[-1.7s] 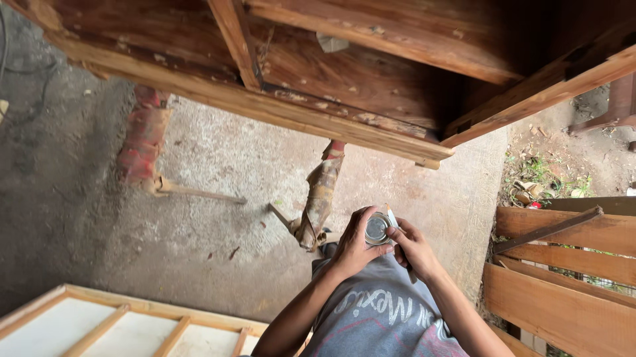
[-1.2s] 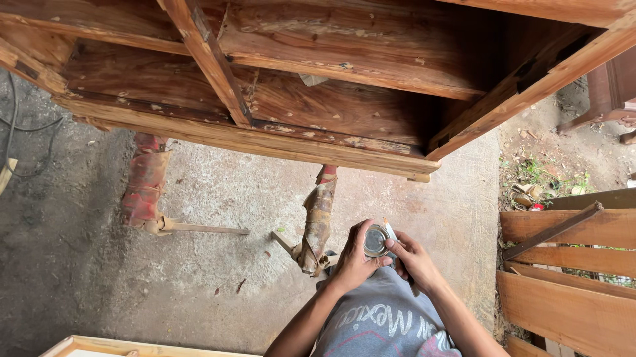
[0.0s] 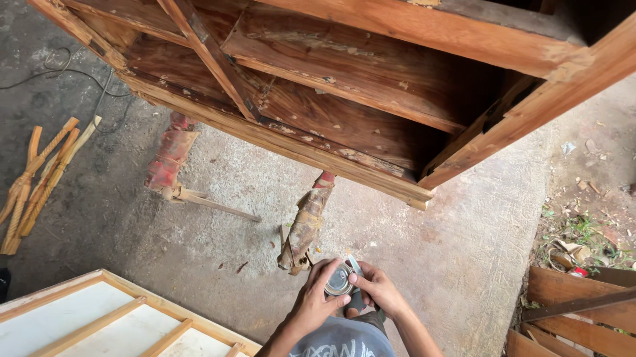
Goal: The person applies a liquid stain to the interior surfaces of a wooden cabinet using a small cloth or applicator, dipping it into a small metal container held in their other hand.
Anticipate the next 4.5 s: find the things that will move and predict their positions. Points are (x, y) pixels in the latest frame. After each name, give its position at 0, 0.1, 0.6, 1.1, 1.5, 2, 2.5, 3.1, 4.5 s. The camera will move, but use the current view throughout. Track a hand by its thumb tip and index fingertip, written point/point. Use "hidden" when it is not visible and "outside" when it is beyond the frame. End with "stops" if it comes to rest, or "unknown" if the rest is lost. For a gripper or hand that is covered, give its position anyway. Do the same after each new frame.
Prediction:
small metal can with yellow label: (339, 280) (340, 283) (293, 272) (259, 249) (280, 229) (299, 217) (306, 216) (287, 202) (269, 186)
round metal can lid: (337, 280) (338, 283) (288, 276) (248, 251) (269, 230) (289, 219) (298, 216) (279, 200) (260, 186)
narrow metal applicator knife: (357, 270) (358, 271) (313, 263) (307, 243) (333, 198) (378, 122) hidden hidden hidden
left hand: (348, 298)/(339, 258) (346, 304)/(342, 265) (297, 297)/(288, 256) (255, 270)/(253, 234) (277, 250)/(272, 213) (299, 238)/(294, 202) (300, 237)/(304, 201) (279, 221)/(285, 187) (264, 205)/(266, 172)
right hand: (351, 275)/(347, 266) (352, 278)/(346, 269) (300, 273)/(306, 259) (298, 249)/(308, 239) (356, 172)/(356, 153) (383, 135)/(386, 116) (415, 103)/(427, 98) (361, 81)/(368, 79) (326, 37)/(333, 41)

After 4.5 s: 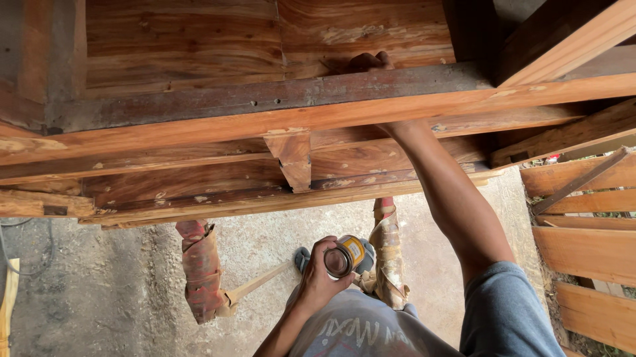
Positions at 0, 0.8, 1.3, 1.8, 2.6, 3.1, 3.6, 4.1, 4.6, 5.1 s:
small metal can with yellow label: (345, 256) (346, 258) (347, 259) (343, 260) (338, 261) (340, 263) (345, 261) (385, 269) (381, 281) (418, 289)
round metal can lid: (336, 261) (338, 263) (339, 264) (336, 266) (330, 266) (332, 268) (334, 266) (375, 273) (355, 277) (401, 301)
narrow metal applicator knife: hidden hidden (314, 68) (334, 68) (364, 68) (362, 63) (429, 220) (408, 267) (402, 281) (434, 285)
left hand: (353, 276)/(333, 243) (354, 278)/(334, 245) (356, 280)/(336, 247) (353, 280)/(332, 248) (348, 280)/(327, 249) (349, 282)/(328, 250) (350, 281)/(329, 248) (390, 296)/(374, 253) (355, 296)/(372, 260) (420, 326)/(406, 266)
right hand: (351, 78)/(357, 77) (360, 78)/(365, 79) (336, 62)/(339, 64) (335, 63)/(337, 66) (308, 81)/(320, 67) (322, 50)/(320, 57) (433, 235)/(429, 223) (397, 281)/(404, 245) (391, 295)/(397, 266) (434, 305)/(418, 267)

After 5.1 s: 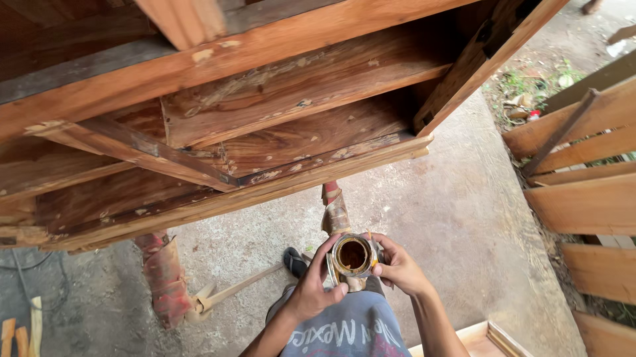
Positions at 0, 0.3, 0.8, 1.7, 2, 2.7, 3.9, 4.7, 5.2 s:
small metal can with yellow label: (354, 255) (351, 251) (349, 261) (336, 255) (337, 258) (277, 262) (272, 234) (314, 219) (304, 214)
round metal can lid: (331, 267) (331, 265) (330, 274) (319, 267) (319, 271) (262, 281) (254, 252) (295, 225) (285, 217)
narrow metal applicator knife: (376, 250) (376, 224) hidden hidden hidden (309, 268) (318, 240) hidden hidden
left hand: (347, 287)/(337, 234) (366, 271)/(337, 237) (367, 280)/(335, 245) (353, 273)/(324, 242) (353, 276)/(324, 243) (294, 272)/(255, 250) (288, 249)/(250, 219) (321, 240)/(303, 197) (309, 235)/(295, 192)
right hand: (372, 269)/(364, 236) (379, 238)/(373, 208) (403, 46)/(395, 35) (407, 50)/(395, 41) (398, 54)/(385, 46) (347, 284)/(322, 261) (337, 254)/(326, 238) (376, 91)/(369, 69) (381, 90)/(385, 92)

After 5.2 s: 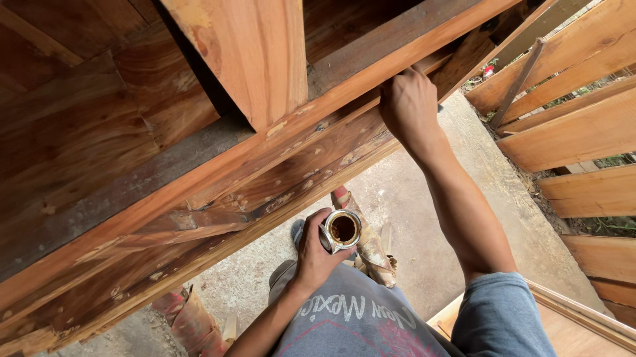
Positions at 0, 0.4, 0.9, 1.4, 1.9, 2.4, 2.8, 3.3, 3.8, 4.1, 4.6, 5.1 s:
right hand: (388, 86)/(392, 87) (387, 89)/(383, 82) (384, 83)/(382, 83) (372, 88)/(370, 81) (377, 58)/(382, 53) (374, 56)/(378, 52) (373, 59)/(376, 49) (376, 58)/(381, 45) (371, 46)/(376, 31) (368, 49)/(376, 26) (382, 45)/(383, 38) (373, 56)/(376, 38)

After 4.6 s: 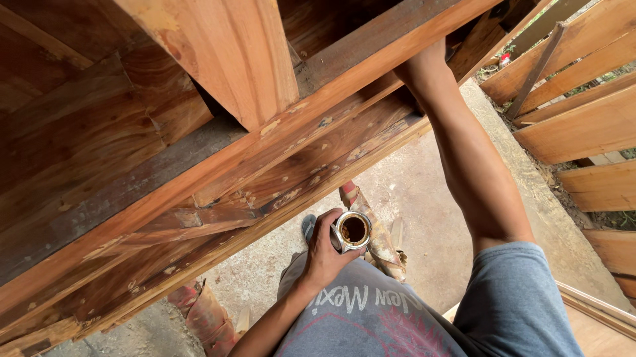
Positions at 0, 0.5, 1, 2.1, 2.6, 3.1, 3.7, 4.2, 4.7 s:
narrow metal applicator knife: hidden hidden hidden (398, 165) (380, 94) (382, 112) (388, 109) (391, 106) (393, 106)
right hand: (390, 36)/(391, 28) (380, 48)/(383, 29) (384, 34)/(396, 6) (402, 179)/(399, 163) (382, 110)/(374, 90) (383, 137)/(380, 116) (409, 131)/(398, 113) (405, 118)/(392, 100) (405, 110)/(399, 96)

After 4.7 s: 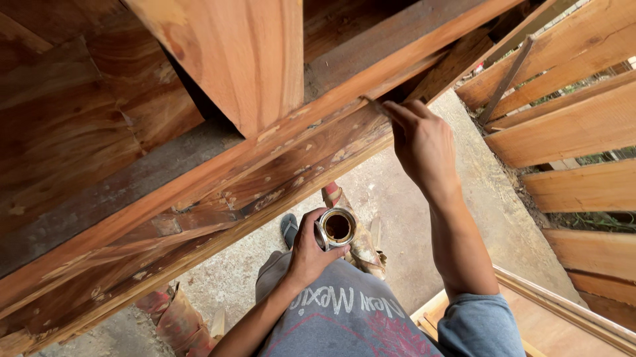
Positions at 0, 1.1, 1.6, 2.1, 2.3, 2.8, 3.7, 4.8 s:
small metal can with yellow label: (337, 227) (332, 227) (334, 228) (333, 230) (330, 228) (329, 231) (362, 239) (271, 262)
round metal can lid: (320, 236) (316, 237) (317, 238) (317, 240) (314, 239) (312, 240) (347, 248) (261, 281)
narrow metal applicator knife: (381, 107) hidden hidden hidden hidden hidden (427, 198) (343, 223)
left hand: (347, 247)/(326, 209) (344, 245)/(319, 209) (345, 246)/(320, 211) (345, 249)/(320, 213) (343, 247)/(318, 212) (341, 249)/(317, 214) (372, 261)/(348, 220) (294, 278)/(249, 251)
right hand: (393, 112)/(386, 98) (392, 25)/(396, 26) (403, 17)/(405, 18) (407, 13)/(406, 13) (407, 14)/(406, 14) (411, 13)/(408, 12) (434, 209)/(430, 197) (351, 230)/(343, 219)

